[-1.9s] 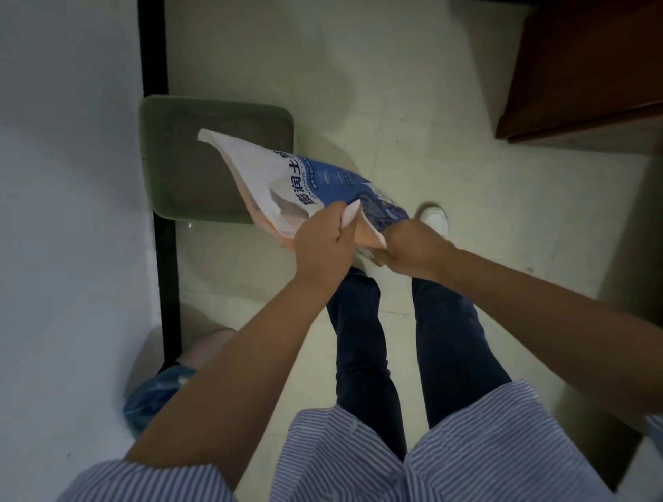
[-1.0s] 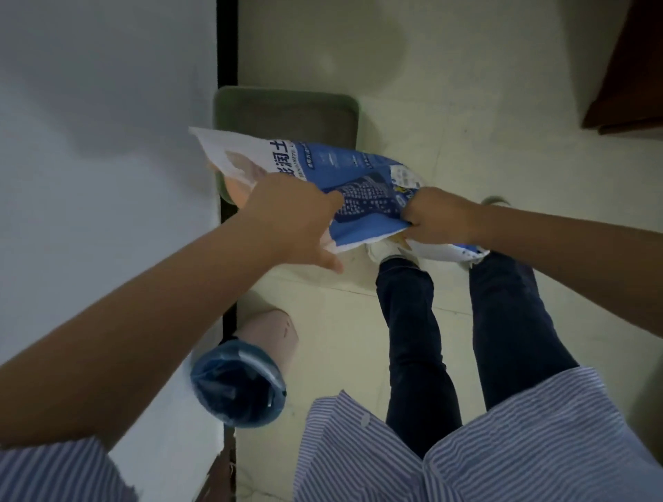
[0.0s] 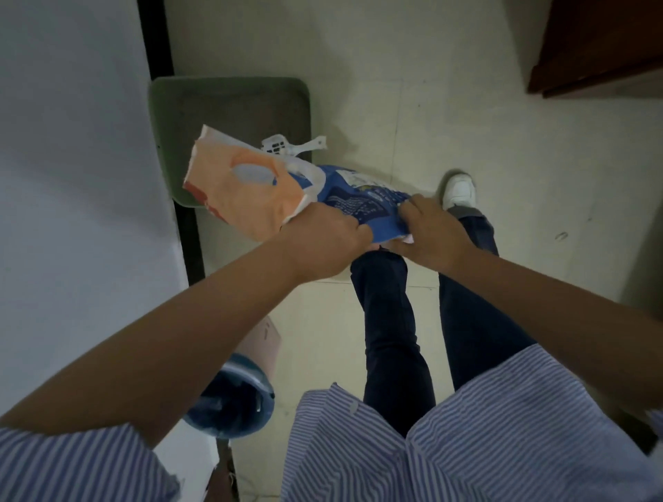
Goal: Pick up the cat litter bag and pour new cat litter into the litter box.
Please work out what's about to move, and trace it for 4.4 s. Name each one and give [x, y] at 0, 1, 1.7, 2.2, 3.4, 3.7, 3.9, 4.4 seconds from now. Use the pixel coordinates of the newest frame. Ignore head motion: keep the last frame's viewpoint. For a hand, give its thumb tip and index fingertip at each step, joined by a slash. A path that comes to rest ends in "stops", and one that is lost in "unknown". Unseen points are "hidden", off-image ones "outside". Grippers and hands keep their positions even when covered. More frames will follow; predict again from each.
blue and white cat litter bag: [326, 194] [310, 181] [311, 165] [308, 177] [366, 200] [364, 190] [354, 167] [324, 132]
left hand: [332, 261]/[331, 249] [259, 252]/[260, 231] [243, 185]/[251, 168] [235, 188]/[242, 176] [292, 202]/[303, 189] [288, 181]/[297, 170] [279, 158]/[284, 152] [242, 130]/[251, 121]
right hand: [385, 239]/[399, 221] [397, 202]/[425, 208] [384, 191]/[397, 191] [374, 203]/[383, 201] [433, 240]/[446, 237] [430, 237]/[440, 241] [423, 224]/[441, 245] [399, 179]/[411, 188]

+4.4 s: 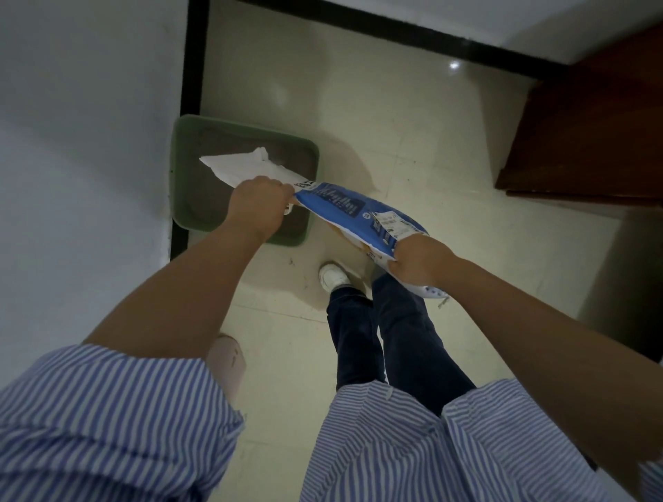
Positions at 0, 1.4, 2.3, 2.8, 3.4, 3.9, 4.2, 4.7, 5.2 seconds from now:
blue and white cat litter bag: [337, 210] [351, 267] [334, 237] [350, 227] [355, 229] [360, 237] [365, 237] [339, 243] [339, 235]
left hand: [271, 197]/[278, 189] [290, 263]/[296, 252] [271, 229]/[271, 227] [296, 232]/[298, 217] [373, 254]/[373, 256] [273, 297]/[270, 277] [312, 276]/[309, 286] [327, 274]/[317, 287] [324, 269]/[318, 277]
right hand: [390, 258]/[397, 265] [408, 309]/[411, 305] [388, 284]/[390, 282] [412, 268]/[437, 284] [383, 268]/[383, 234] [365, 253]/[370, 251] [431, 264]/[444, 269] [367, 257]/[358, 267] [378, 248]/[373, 257]

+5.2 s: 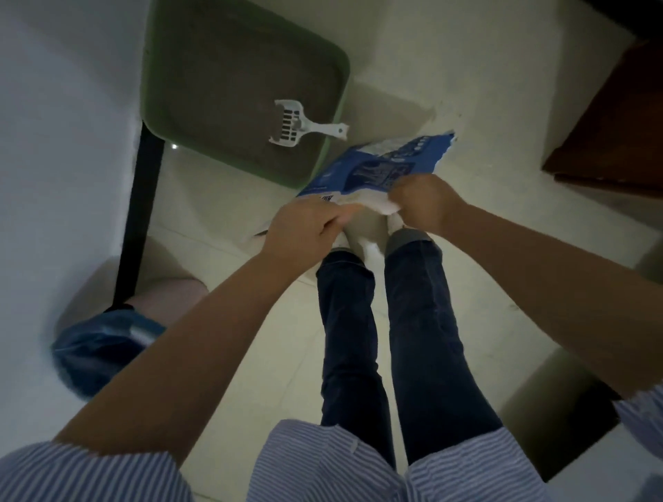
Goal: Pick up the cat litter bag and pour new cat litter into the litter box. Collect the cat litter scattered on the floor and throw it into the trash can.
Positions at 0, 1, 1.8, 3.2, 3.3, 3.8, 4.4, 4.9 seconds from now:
blue and white cat litter bag: [368, 176] [385, 196] [340, 399] outside outside outside outside outside
left hand: [340, 218]/[329, 228] [390, 261]/[388, 222] outside outside outside outside outside outside
right hand: [414, 206]/[403, 216] [474, 222]/[470, 220] [385, 488]/outside outside outside outside outside outside

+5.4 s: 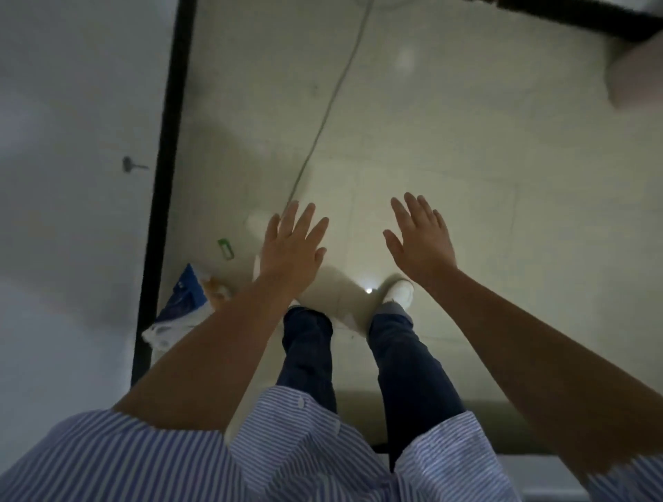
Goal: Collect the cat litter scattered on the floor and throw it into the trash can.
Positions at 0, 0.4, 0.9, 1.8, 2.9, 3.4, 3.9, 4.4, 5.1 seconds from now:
loose gray cat litter granules: hidden hidden hidden hidden hidden [649, 117] [649, 117] [637, 129] [645, 115]
left hand: [325, 241]/[324, 207] [609, 267]/[617, 236] outside outside outside outside outside/[638, 124] [657, 123]/[635, 113] outside
right hand: [387, 229]/[395, 195] [653, 301]/outside outside outside outside outside outside outside outside

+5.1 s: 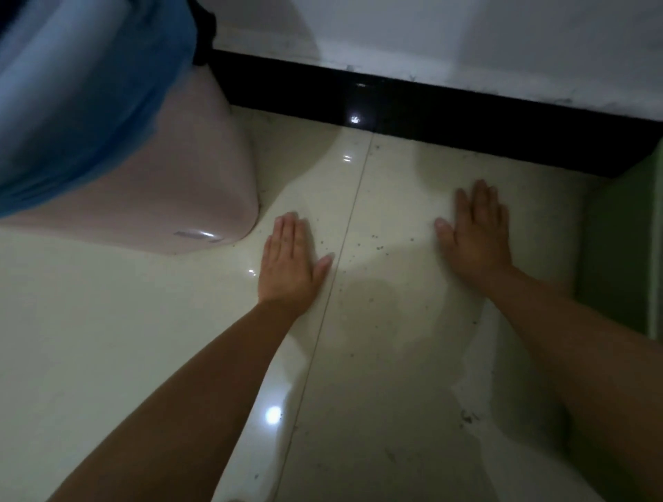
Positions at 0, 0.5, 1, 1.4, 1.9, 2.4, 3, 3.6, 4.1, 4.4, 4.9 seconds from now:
loose gray cat litter granules: [375, 245] [372, 262] [376, 269] [370, 275] [372, 285] [402, 280] [377, 283] [393, 299] [379, 296] [364, 312] [371, 317]
left hand: [333, 252]/[296, 209] [349, 235]/[330, 192] [339, 220]/[320, 202] [336, 229]/[324, 199] [367, 213]/[344, 171] [397, 288]/[402, 246] [301, 322]/[264, 288] [396, 293]/[381, 244] [268, 355]/[238, 319] [282, 359]/[252, 348] [420, 348]/[415, 292]
right hand: [437, 223]/[457, 190] [423, 206]/[433, 174] [366, 187]/[373, 159] [366, 249]/[369, 229] [437, 273]/[452, 235] [467, 304]/[495, 265] [424, 261]/[450, 220] [427, 333]/[448, 297] [400, 338]/[417, 279] [338, 339]/[360, 308] [472, 357]/[493, 310]

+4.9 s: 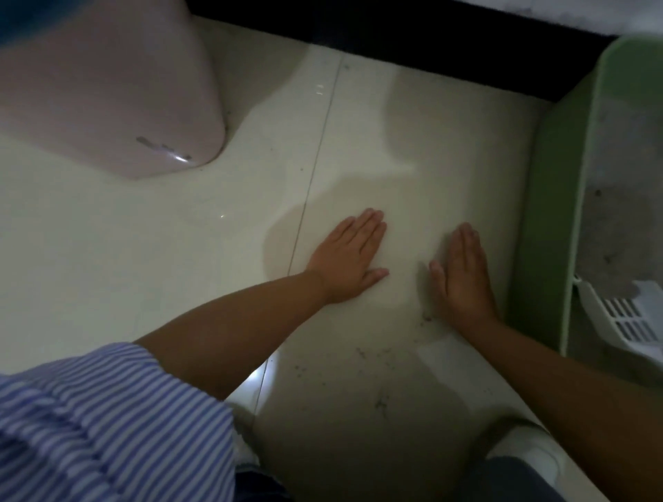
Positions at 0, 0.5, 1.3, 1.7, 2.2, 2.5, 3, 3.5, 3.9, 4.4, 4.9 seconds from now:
loose gray cat litter granules: [339, 247] [352, 251] [359, 260] [351, 257] [351, 269] [351, 276] [349, 276] [355, 277] [359, 278] [363, 272] [349, 281]
left hand: [387, 262]/[384, 212] [318, 261]/[296, 226] [361, 309]/[352, 235] [363, 261]/[335, 232] [389, 307]/[384, 261] [343, 314]/[338, 259] [334, 303]/[314, 258] [377, 292]/[375, 260] [343, 276]/[360, 250] [297, 315]/[316, 302] [331, 271]/[342, 277]
right hand: [433, 263]/[453, 226] [351, 262]/[369, 244] [417, 276]/[433, 241] [412, 297]/[422, 249] [422, 285]/[436, 259] [409, 300]/[426, 264] [367, 260]/[380, 222] [413, 273]/[425, 232] [413, 275]/[424, 233] [414, 276]/[423, 232] [410, 291]/[417, 280]

